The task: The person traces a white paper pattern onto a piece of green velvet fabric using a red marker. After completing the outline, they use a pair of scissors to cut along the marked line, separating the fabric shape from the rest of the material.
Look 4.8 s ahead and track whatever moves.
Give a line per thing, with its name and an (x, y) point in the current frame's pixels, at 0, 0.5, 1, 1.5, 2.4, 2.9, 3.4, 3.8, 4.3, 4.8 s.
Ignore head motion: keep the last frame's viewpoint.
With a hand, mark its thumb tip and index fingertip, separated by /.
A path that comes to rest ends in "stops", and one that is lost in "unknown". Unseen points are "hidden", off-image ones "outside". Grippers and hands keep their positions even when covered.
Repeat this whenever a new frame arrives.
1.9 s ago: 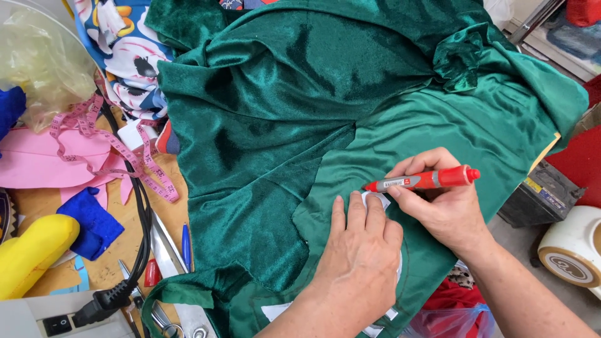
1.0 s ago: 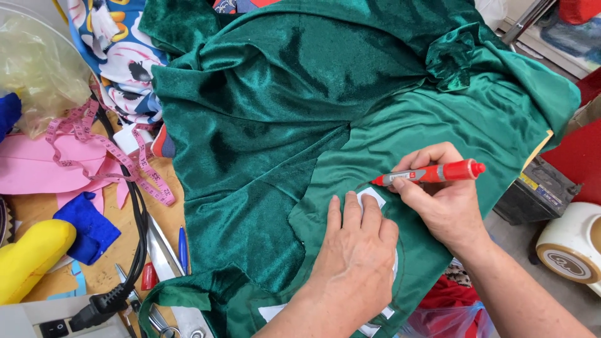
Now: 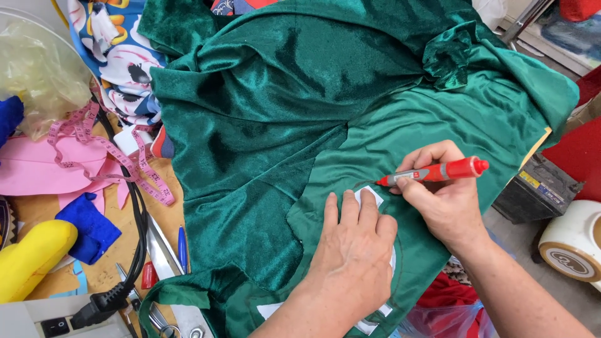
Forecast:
red marker: (432, 174) (438, 173) (436, 174) (450, 167) (455, 181) (449, 183) (452, 182) (457, 179) (454, 179) (457, 173)
left hand: (387, 258)/(379, 221) (387, 258)/(380, 222) (387, 259)/(380, 222) (387, 261)/(379, 223) (384, 259)/(379, 213) (385, 260)/(383, 213) (387, 262)/(391, 212) stops
right hand: (399, 178)/(420, 169) (405, 177)/(427, 169) (403, 178)/(423, 171) (418, 174)/(437, 164) (426, 193)/(443, 180) (418, 193)/(434, 183) (421, 191)/(440, 181) (423, 190)/(443, 178) (421, 189)/(441, 178) (427, 182)/(446, 171)

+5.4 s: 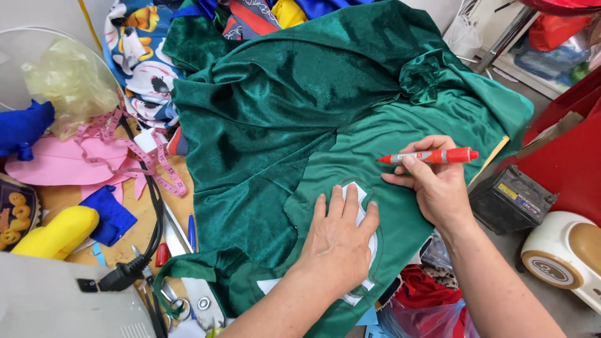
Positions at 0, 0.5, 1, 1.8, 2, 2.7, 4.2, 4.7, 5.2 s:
red marker: (428, 157) (430, 159) (489, 203) outside outside outside (162, 212) (114, 161) (139, 178)
white paper dinosaur pattern: (369, 246) (350, 248) (337, 254) outside outside outside (150, 200) (96, 150) (106, 176)
left hand: (367, 246)/(373, 204) (330, 271)/(331, 249) (310, 322)/(300, 279) outside outside outside unknown
right hand: (406, 159)/(417, 149) (407, 158)/(419, 152) (472, 206)/(477, 169) outside outside outside (132, 273)/(118, 200) (101, 198)/(82, 145) (125, 205)/(114, 172)

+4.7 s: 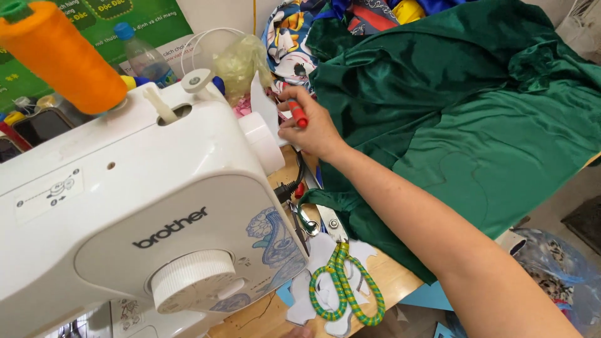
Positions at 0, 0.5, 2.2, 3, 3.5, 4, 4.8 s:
red marker: (295, 107) (312, 118) (449, 256) (531, 120) (525, 130) (520, 132) (518, 132)
white paper dinosaur pattern: (265, 108) (268, 129) stops
small blue paper piece: hidden hidden hidden (498, 134) (492, 140) (487, 142) (487, 143)
right hand: (281, 133)/(280, 94) (300, 137)/(299, 112) (423, 288)/(437, 246) (510, 134)/(515, 114) (506, 142)/(512, 121) (499, 144)/(509, 122) (498, 145)/(507, 123)

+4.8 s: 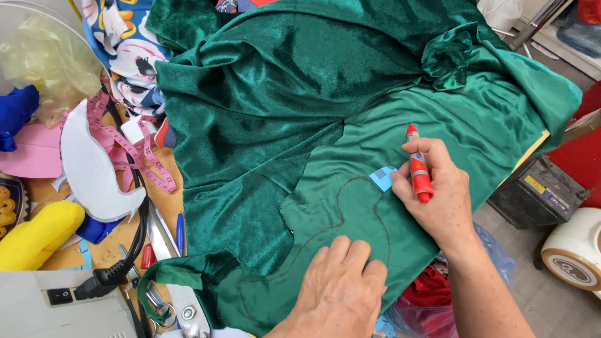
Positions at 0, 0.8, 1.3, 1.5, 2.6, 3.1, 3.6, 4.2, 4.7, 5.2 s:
red marker: (418, 163) (415, 161) (415, 160) (416, 161) (324, 210) (101, 209) outside outside (115, 260) (134, 264)
small blue paper piece: (383, 177) (380, 178) (380, 178) (380, 178) (294, 211) (211, 223) (135, 234) stops
left hand: (375, 288)/(366, 283) (373, 280)/(370, 269) (364, 260)/(370, 237) (362, 263)/(369, 239) outside unknown
right hand: (397, 179)/(406, 152) (397, 181)/(404, 149) (398, 181)/(405, 149) (398, 180)/(405, 149) (297, 228)/(307, 188) (101, 226)/(66, 198) (134, 337)/outside outside (128, 291)/(102, 267) (135, 287)/(120, 266)

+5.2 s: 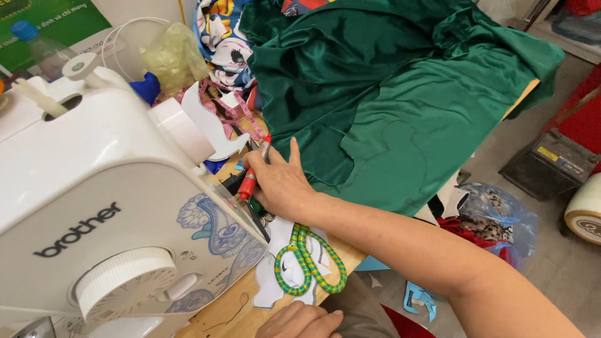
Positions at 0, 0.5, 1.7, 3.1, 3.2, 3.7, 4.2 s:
red marker: (255, 169) (265, 162) (384, 289) (432, 307) (433, 307) (412, 297) (413, 288)
red marker cap: hidden hidden (358, 304) (333, 273) (335, 277) (321, 257) (342, 285)
left hand: (338, 324)/(343, 314) (336, 325)/(339, 305) (368, 295)/(364, 278) (316, 262)/(335, 236) (320, 266)/(340, 253) (308, 252)/(319, 244) (338, 285)/(344, 274)
right hand: (255, 187)/(248, 168) (262, 196)/(254, 165) (368, 316)/(354, 292) (429, 301)/(396, 284) (431, 296)/(397, 283) (408, 304)/(390, 277) (403, 283)/(384, 271)

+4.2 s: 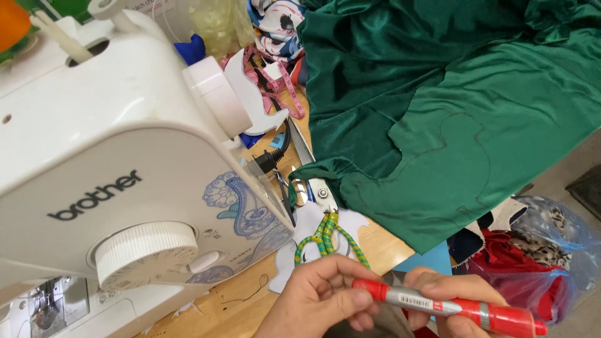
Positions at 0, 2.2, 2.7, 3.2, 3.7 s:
red marker: (451, 307) hidden (301, 113) stops
scissors with green and yellow handles: (326, 203) (326, 203) (326, 203) (326, 203) (328, 189)
blue plush dinosaur: (189, 50) outside (73, 19) hidden hidden
right hand: (452, 310)/(429, 290) outside (120, 68)/(85, 18) (327, 142)/(327, 141) (329, 260)/(322, 230)

